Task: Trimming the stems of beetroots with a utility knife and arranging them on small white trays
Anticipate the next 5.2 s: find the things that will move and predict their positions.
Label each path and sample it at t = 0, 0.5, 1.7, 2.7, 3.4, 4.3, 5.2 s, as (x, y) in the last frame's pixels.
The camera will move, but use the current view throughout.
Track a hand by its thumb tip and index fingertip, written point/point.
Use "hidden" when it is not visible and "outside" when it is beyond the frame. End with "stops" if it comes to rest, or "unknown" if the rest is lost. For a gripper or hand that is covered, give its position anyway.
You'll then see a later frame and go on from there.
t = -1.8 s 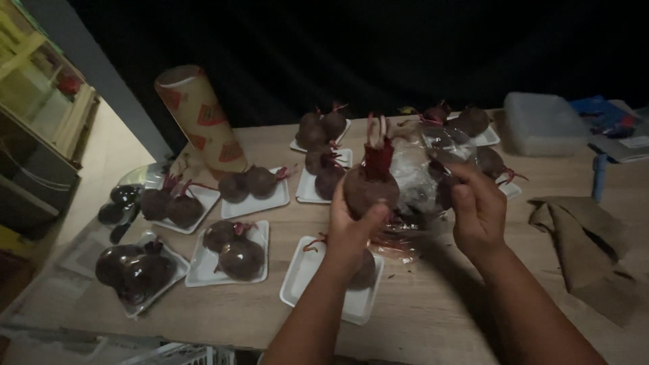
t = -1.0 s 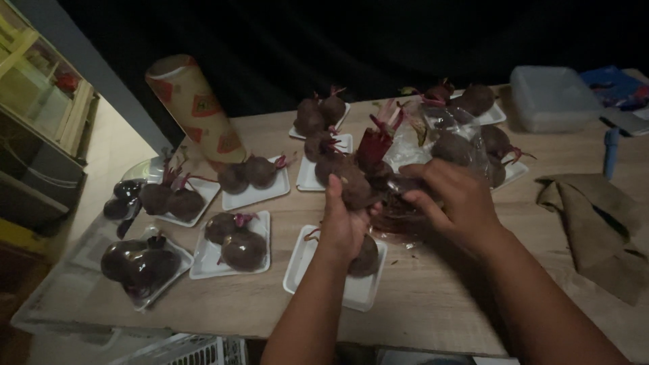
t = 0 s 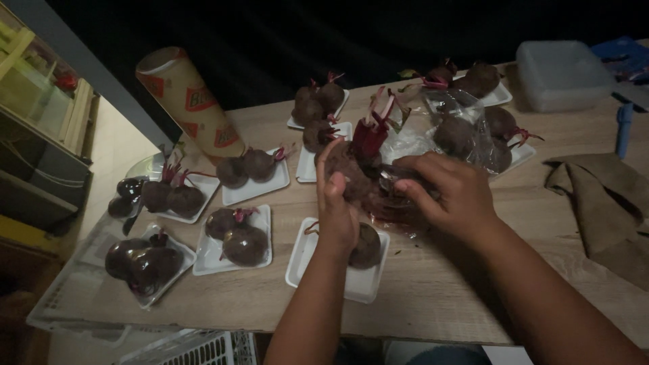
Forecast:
utility knife: (414, 180) (414, 179) (439, 153) (419, 168) (421, 165) (438, 154) (443, 148)
left hand: (334, 172)/(337, 138) (341, 172)/(339, 141) (343, 164)/(332, 146) (326, 163)/(361, 162) (340, 162)/(367, 167) (392, 180)/(337, 143) (384, 178)/(331, 142)
right hand: (399, 183)/(395, 165) (398, 183)/(398, 166) (434, 158)/(469, 176) (414, 176)/(412, 157) (411, 172)/(415, 150) (429, 157)/(441, 149) (442, 148)/(447, 154)

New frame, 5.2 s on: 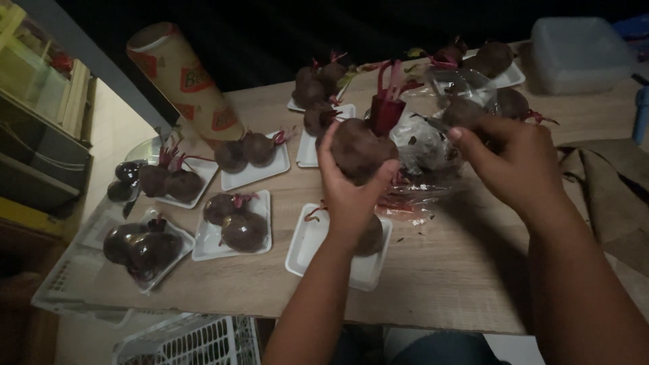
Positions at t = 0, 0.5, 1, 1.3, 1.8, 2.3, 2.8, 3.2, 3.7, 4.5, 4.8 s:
utility knife: (454, 132) (438, 151) (435, 151) (433, 151) (429, 152) (435, 144) (456, 135) (443, 134) (433, 147) (429, 151) (428, 152)
left hand: (391, 164)/(335, 125) (384, 158)/(338, 125) (388, 163)/(343, 126) (395, 165)/(343, 127) (402, 169)/(352, 131) (401, 167)/(349, 131) (357, 151)/(332, 127) (387, 159)/(346, 126) (384, 160)/(345, 125) (384, 165)/(350, 134) (388, 165)/(351, 134)
right hand: (454, 132)/(459, 138) (428, 154)/(429, 142) (424, 156)/(429, 142) (423, 154)/(425, 145) (419, 157)/(426, 147) (425, 152)/(434, 134) (451, 133)/(466, 136) (443, 132)/(440, 143) (421, 150)/(421, 138) (417, 157)/(421, 148) (417, 156)/(422, 148)

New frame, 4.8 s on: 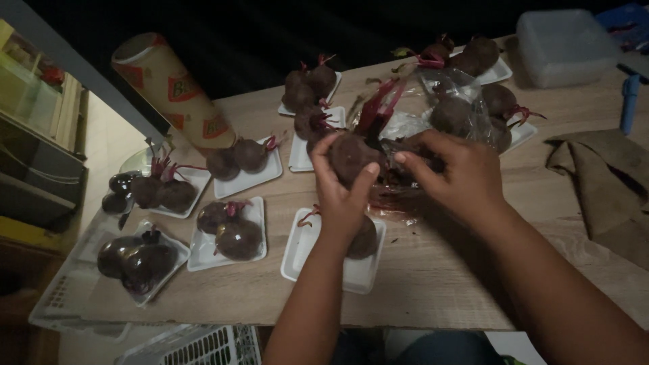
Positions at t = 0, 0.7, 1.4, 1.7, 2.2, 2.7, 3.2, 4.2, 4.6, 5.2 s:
beetroot with red stems: (356, 159) (362, 161) (343, 153) (344, 152) (355, 155) (370, 153) (361, 151) (356, 152) (358, 155) (356, 158)
utility knife: (414, 153) (416, 152) (436, 136) (434, 130) (436, 141) (437, 153) (430, 151) (420, 152) stops
left hand: (375, 167)/(337, 138) (377, 167)/(344, 141) (343, 160)/(322, 139) (341, 160)/(332, 139) (331, 153)/(344, 130) (390, 177)/(345, 130) (376, 170)/(337, 130) (391, 175)/(332, 131) stops
right hand: (404, 158)/(408, 150) (407, 158)/(412, 151) (430, 138)/(447, 130) (431, 133)/(440, 134) (431, 145)/(430, 131) (424, 146)/(430, 144) (417, 151)/(415, 144) (404, 162)/(423, 159) (407, 158)/(425, 158) (407, 159)/(414, 152)

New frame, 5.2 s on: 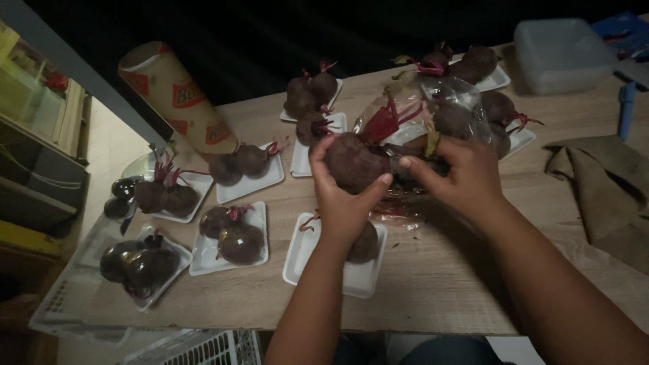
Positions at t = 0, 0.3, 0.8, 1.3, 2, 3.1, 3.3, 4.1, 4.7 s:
beetroot with red stems: (357, 162) (359, 164) (358, 162) (335, 158) (364, 161) (349, 158) (348, 157) (343, 155) (355, 163)
utility knife: (420, 157) (419, 157) (420, 156) (444, 150) (433, 154) (454, 141) (427, 164) (435, 139) (449, 122)
left hand: (392, 179)/(335, 139) (394, 179)/(336, 140) (393, 177)/(333, 138) (338, 163)/(314, 138) (382, 178)/(338, 137) (355, 168)/(324, 137) (358, 167)/(320, 135) (364, 166)/(318, 135) (373, 178)/(336, 138)
right hand: (407, 163)/(414, 157) (407, 163)/(414, 157) (408, 164)/(423, 150) (432, 153)/(466, 156) (427, 162)/(462, 162) (446, 141)/(461, 139) (427, 171)/(437, 153) (429, 146)/(432, 124) (458, 125)/(458, 127)

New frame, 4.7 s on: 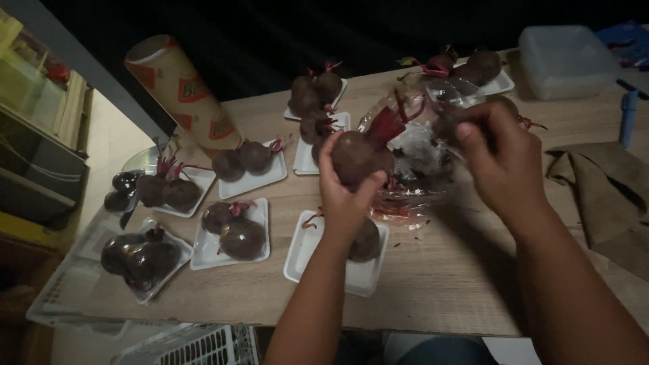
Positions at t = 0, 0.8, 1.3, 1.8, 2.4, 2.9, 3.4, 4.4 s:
beetroot with red stems: (362, 160) (366, 161) (366, 159) (367, 160) (350, 158) (333, 155) stops
utility knife: (456, 122) (464, 144) (450, 174) (445, 177) (453, 155) (435, 169) (437, 164) (442, 169)
left hand: (380, 175)/(344, 134) (386, 179)/(346, 137) (388, 174)/(345, 137) (390, 173)/(346, 137) (363, 164)/(328, 137) (336, 165)/(317, 140) (360, 165)/(306, 141) (367, 169)/(305, 136)
right hand: (465, 124)/(466, 126) (471, 125)/(456, 124) (443, 146)/(420, 122) (424, 150)/(414, 120) (445, 139)/(439, 99) (426, 164)/(425, 130) (429, 157)/(420, 153) (432, 156)/(420, 149)

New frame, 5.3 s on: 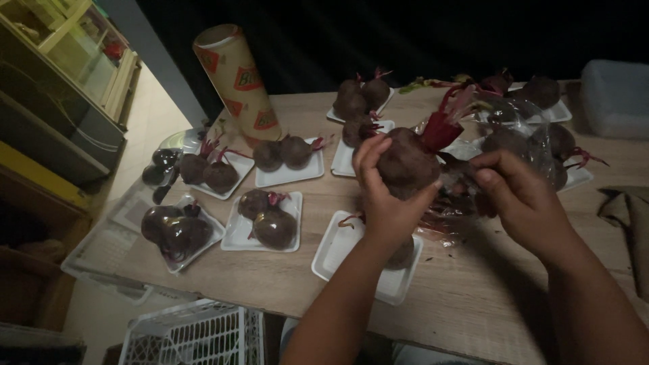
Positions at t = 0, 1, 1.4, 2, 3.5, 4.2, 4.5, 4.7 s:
utility knife: (477, 180) (469, 182) (466, 182) (470, 185) (465, 182) (467, 174) (473, 168) (489, 159)
left hand: (434, 181)/(387, 142) (433, 183)/(384, 144) (437, 185)/(386, 150) (440, 187)/(389, 156) (437, 185)/(390, 157) (439, 185)/(381, 153) (439, 183)/(378, 149) (425, 181)/(372, 150)
right hand: (483, 172)/(471, 172) (475, 183)/(465, 174) (470, 186)/(464, 175) (467, 192)/(463, 176) (459, 183)/(459, 173) (466, 182)/(469, 170) (479, 175)/(481, 161) (493, 172)/(503, 165)

